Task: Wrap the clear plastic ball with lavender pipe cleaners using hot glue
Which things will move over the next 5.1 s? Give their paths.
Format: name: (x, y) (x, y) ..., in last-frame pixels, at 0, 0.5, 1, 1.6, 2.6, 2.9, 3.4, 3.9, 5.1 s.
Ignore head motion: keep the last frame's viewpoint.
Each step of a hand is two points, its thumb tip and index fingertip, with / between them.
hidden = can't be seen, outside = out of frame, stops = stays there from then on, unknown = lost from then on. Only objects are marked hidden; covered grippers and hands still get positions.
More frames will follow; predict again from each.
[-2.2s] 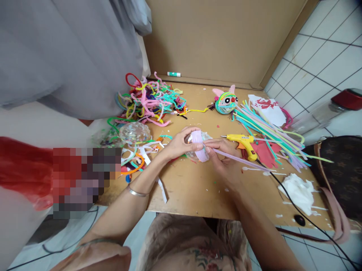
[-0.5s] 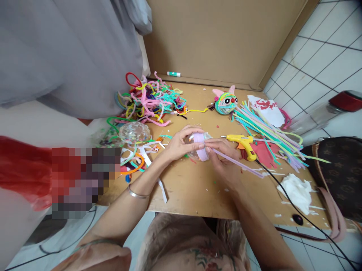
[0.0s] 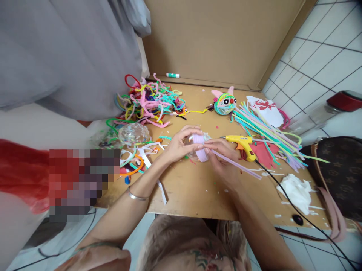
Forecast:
lavender pipe cleaner strip: (221, 156) (221, 155) (221, 156) (219, 157) (217, 157) (217, 157) (218, 158) (219, 157) (194, 147)
left hand: (205, 147)/(204, 136) (205, 147)/(204, 138) (204, 145)/(204, 139) (207, 167)/(206, 138) (205, 161)/(205, 133) (205, 160)/(206, 134) (206, 159)/(207, 135) (206, 158)/(207, 135) (206, 156)/(202, 135)
right hand: (207, 149)/(201, 148) (207, 149)/(200, 148) (208, 148)/(201, 147) (207, 148)/(204, 147) (206, 149)/(203, 148) (206, 148)/(203, 147) (207, 148)/(204, 147) (207, 148)/(203, 148) (218, 144)/(213, 139)

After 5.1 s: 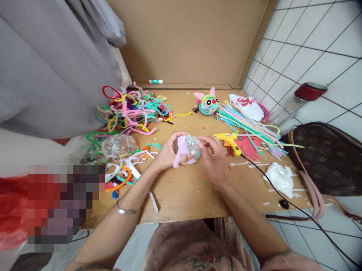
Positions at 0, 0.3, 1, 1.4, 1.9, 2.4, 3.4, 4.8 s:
lavender pipe cleaner strip: (180, 151) (180, 144) stops
yellow hot glue gun: (228, 141) (228, 141) (228, 141) (225, 139) (226, 128) (213, 124) (207, 128) (207, 128)
left hand: (193, 157)/(187, 137) (190, 156)/(185, 137) (190, 154)/(184, 136) (189, 153)/(183, 134) stops
right hand: (201, 145)/(196, 140) (198, 145)/(192, 145) (202, 143)/(197, 139) (222, 142)/(235, 141) (225, 133)/(231, 133) (210, 133)/(218, 132) (209, 137)/(214, 135) (211, 136)/(214, 135)

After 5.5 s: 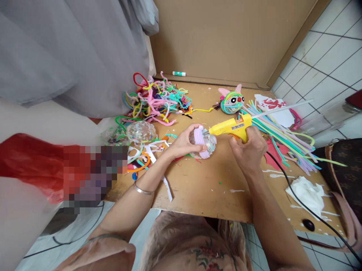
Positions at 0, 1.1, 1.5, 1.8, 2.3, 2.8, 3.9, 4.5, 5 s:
lavender pipe cleaner strip: (200, 139) (200, 140) (200, 140) (201, 139) (199, 140) (201, 141) (219, 150) (212, 149) (212, 149)
yellow hot glue gun: (232, 126) (233, 126) (235, 126) (237, 124) (241, 135) (245, 141) stops
right hand: (234, 137)/(238, 137) (235, 137)/(238, 137) (234, 136)/(240, 138) (232, 135)/(242, 136) (240, 138)/(250, 137) (224, 135)/(236, 113) (214, 150)/(208, 147) (212, 151)/(207, 150) (212, 151)/(205, 150)

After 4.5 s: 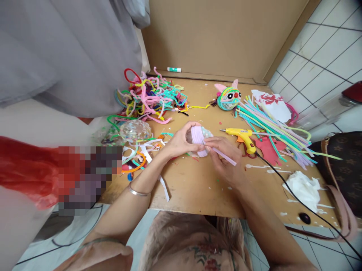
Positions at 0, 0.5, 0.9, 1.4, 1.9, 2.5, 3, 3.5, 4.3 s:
lavender pipe cleaner strip: (208, 147) (208, 147) (205, 147) (204, 149) (200, 148) stops
left hand: (204, 148)/(201, 127) (205, 148)/(201, 127) (201, 135)/(200, 128) (203, 140)/(201, 128) (203, 144)/(202, 129) stops
right hand: (208, 149)/(203, 148) (208, 149)/(201, 148) (208, 150)/(201, 149) (209, 153)/(200, 151) (212, 137)/(204, 127) (210, 146)/(200, 136) (206, 147)/(200, 137) (218, 132)/(219, 142) (204, 138)/(210, 131)

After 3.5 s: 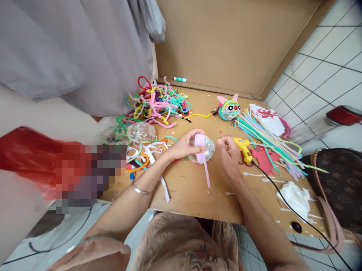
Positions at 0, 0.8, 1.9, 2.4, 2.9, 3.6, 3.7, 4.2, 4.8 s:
right hand: (219, 139)/(220, 148) (206, 143)/(212, 138) (205, 143)/(210, 137) (206, 138)/(211, 137) (213, 139)/(216, 135) (216, 148)/(208, 147) (215, 148)/(207, 148) (215, 146)/(212, 143) (218, 140)/(215, 139)

